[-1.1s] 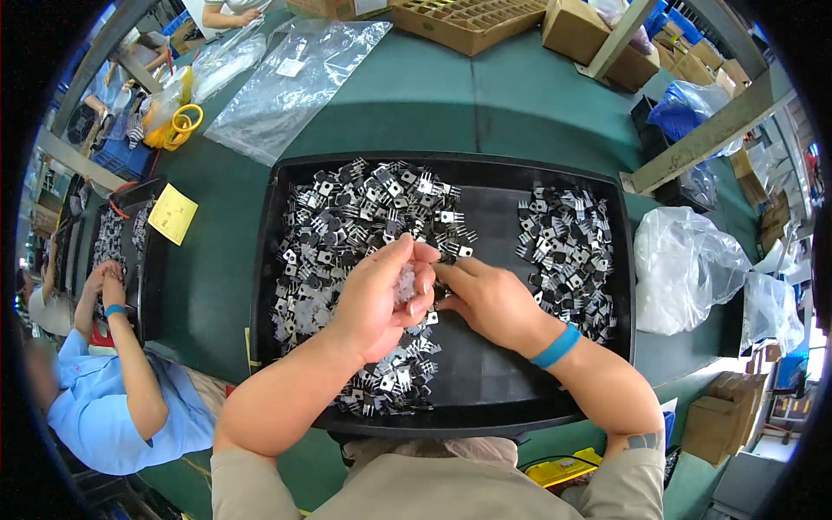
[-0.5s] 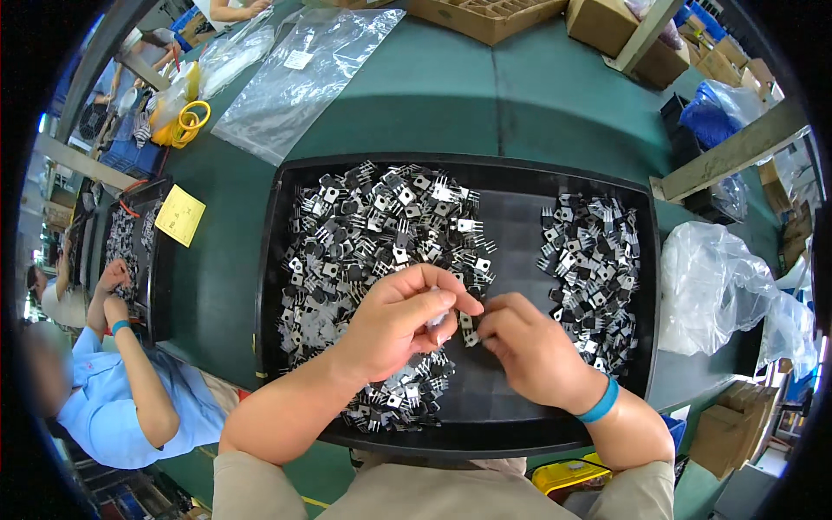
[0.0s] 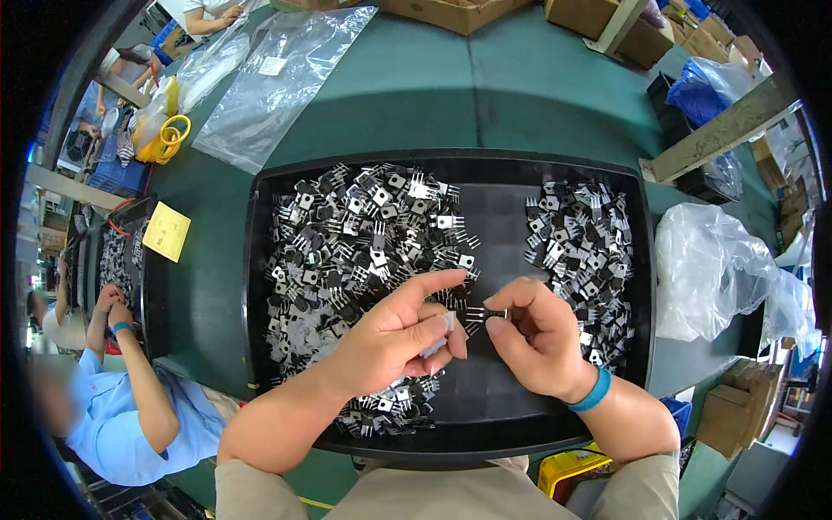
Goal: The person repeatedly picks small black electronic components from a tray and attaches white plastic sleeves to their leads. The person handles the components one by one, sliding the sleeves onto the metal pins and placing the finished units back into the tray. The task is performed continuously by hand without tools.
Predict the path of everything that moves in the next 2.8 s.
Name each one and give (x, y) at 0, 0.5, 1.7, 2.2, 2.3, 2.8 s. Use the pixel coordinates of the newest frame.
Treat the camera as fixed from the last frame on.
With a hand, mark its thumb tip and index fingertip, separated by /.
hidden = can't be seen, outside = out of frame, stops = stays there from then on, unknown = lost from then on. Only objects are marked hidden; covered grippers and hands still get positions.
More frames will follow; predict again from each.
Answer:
black three-pin electronic component: (491, 315) (483, 330) (484, 318) hidden hidden hidden
black three-pin electronic component: hidden hidden (455, 338) (471, 346) (473, 343) (486, 320)
small white plastic sleeve: (450, 320) (456, 333) (476, 319) hidden hidden hidden
left hand: (444, 320)/(465, 277) (450, 332)/(471, 283) (448, 326)/(452, 327) (441, 307)/(457, 303) (442, 307)/(459, 304) (451, 322)/(463, 318)
right hand: (492, 324)/(492, 307) (485, 337)/(483, 321) (485, 328)/(477, 318) (473, 351)/(480, 332) (476, 344)/(482, 328) (493, 324)/(496, 308)

